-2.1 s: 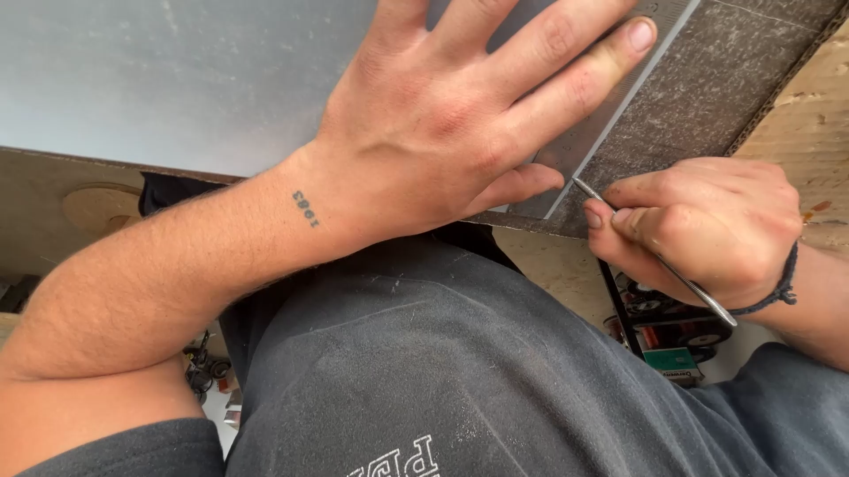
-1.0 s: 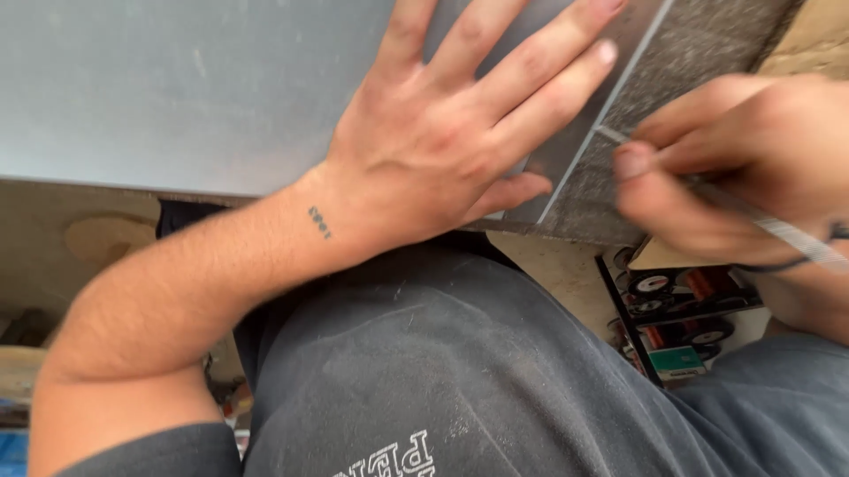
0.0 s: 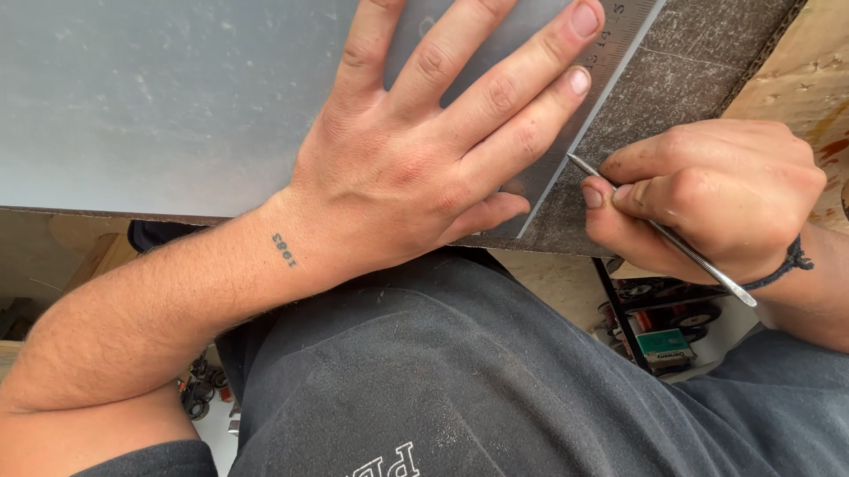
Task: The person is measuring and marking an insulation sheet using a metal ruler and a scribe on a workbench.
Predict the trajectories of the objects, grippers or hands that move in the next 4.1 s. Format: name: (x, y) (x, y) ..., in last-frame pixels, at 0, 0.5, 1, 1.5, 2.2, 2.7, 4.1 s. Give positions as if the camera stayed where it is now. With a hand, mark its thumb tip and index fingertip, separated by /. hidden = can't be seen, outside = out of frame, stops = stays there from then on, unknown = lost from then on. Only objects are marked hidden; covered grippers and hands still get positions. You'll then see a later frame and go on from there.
thin metal scribe: (661, 229) (657, 229) (656, 230) (660, 230) (747, 191) (578, 161) (454, 117)
short steel ruler: (610, 53) (610, 48) (611, 47) (613, 37) outside (491, 21) outside
left hand: (514, 193)/(569, 80) (500, 196)/(568, 79) (505, 192)/(567, 79) (502, 198)/(568, 76) (513, 143)/(590, 88) (397, 205)/(440, 144) (158, 86)/(130, 2)
right hand: (582, 175)/(611, 202) (580, 178)/(611, 201) (580, 176)/(609, 201) (584, 168)/(635, 213) (697, 217)/(685, 128) (541, 129)/(552, 115) (436, 95)/(430, 65)

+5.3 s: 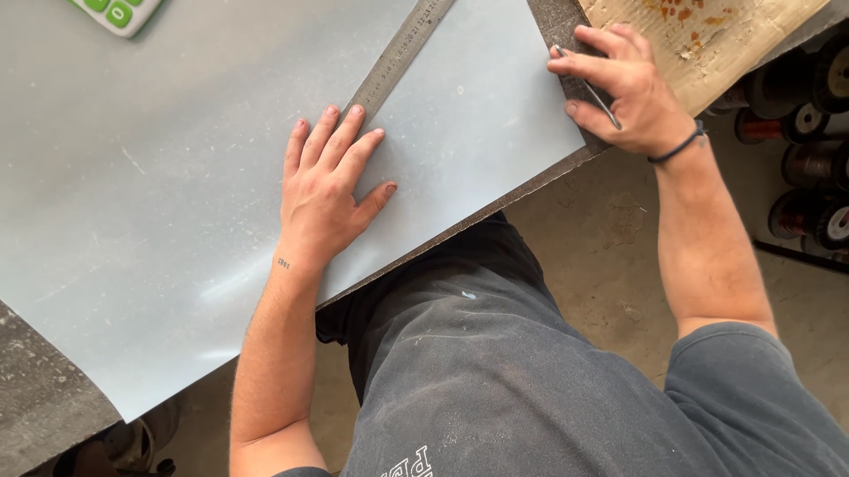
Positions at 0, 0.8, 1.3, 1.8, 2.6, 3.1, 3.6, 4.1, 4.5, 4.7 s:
thin metal scribe: (588, 87) (593, 80) (508, 125) (428, 166) (430, 164) (429, 160) (427, 160) (427, 154) stops
short steel ruler: (401, 53) (392, 68) (365, 98) stops
pale blue-grey insulation sheet: (239, 133) (239, 133) (239, 133) (239, 133) (239, 133) (239, 133) (204, 142) (222, 140) (243, 117) (243, 117)
left hand: (391, 178)/(377, 133) (390, 179)/(377, 136) (211, 306)/(151, 298) (181, 364)/(111, 368) (147, 377)/(88, 355) (151, 368)/(103, 352) (141, 353)/(90, 346) (169, 384)/(122, 382) (166, 387)/(122, 381) (175, 380)/(120, 379)
right hand: (567, 106)/(554, 64) (566, 79)/(564, 52) (444, 147)/(435, 103) (412, 188)/(395, 161) (414, 185)/(396, 161) (412, 184)/(397, 157) (414, 184)/(393, 157) (413, 179)/(396, 153) stops

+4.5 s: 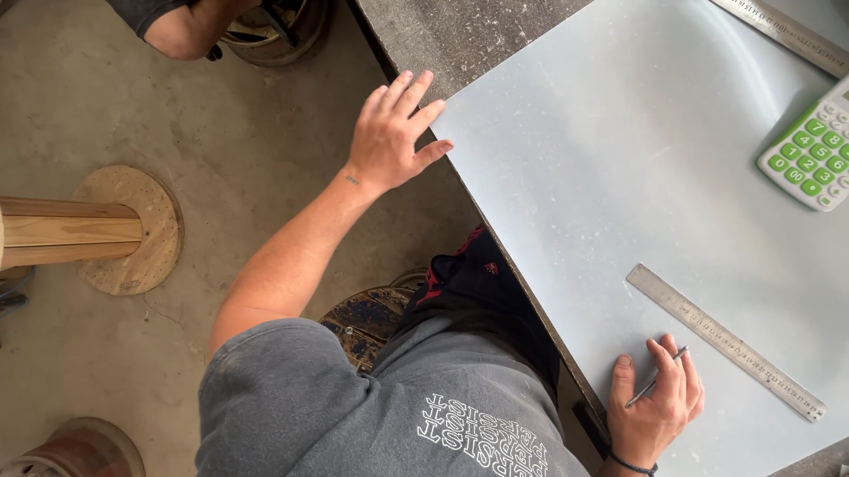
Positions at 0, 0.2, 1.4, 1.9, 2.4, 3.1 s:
thin metal scribe: (655, 378) (657, 376) hidden (636, 371) (641, 367) (673, 382)
short steel ruler: (726, 342) (726, 342) (726, 342) outside stops
long steel ruler: (785, 32) (785, 32) (785, 32) (785, 32) (785, 32) (661, 87)
green and white calculator: (817, 148) (817, 148) (817, 148) (804, 165) (818, 184) (818, 184)
left hand: (453, 147)/(442, 101) (453, 152)/(444, 100) (606, 344)/(662, 331) (735, 268)/(784, 237) (653, 10)/outside (587, 269)/(612, 222)
right hand: (626, 360)/(651, 347) (628, 358)/(651, 347) (635, 352)/(658, 341) (628, 348)/(648, 337) (629, 349)/(645, 340) (653, 357)/(677, 353)

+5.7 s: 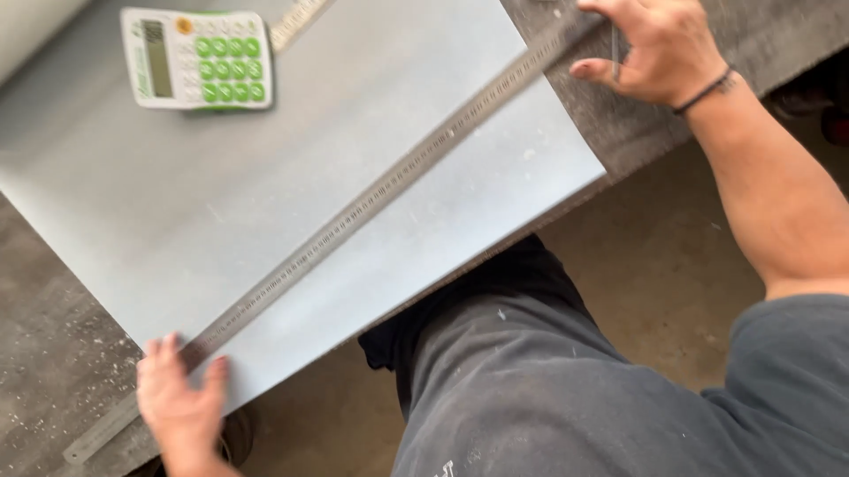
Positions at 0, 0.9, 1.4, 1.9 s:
long steel ruler: (365, 212) (321, 183) (339, 243) hidden
left hand: (223, 360)/(170, 336) (165, 391)/(160, 381) (366, 147)/(377, 119) (369, 311)/(340, 299)

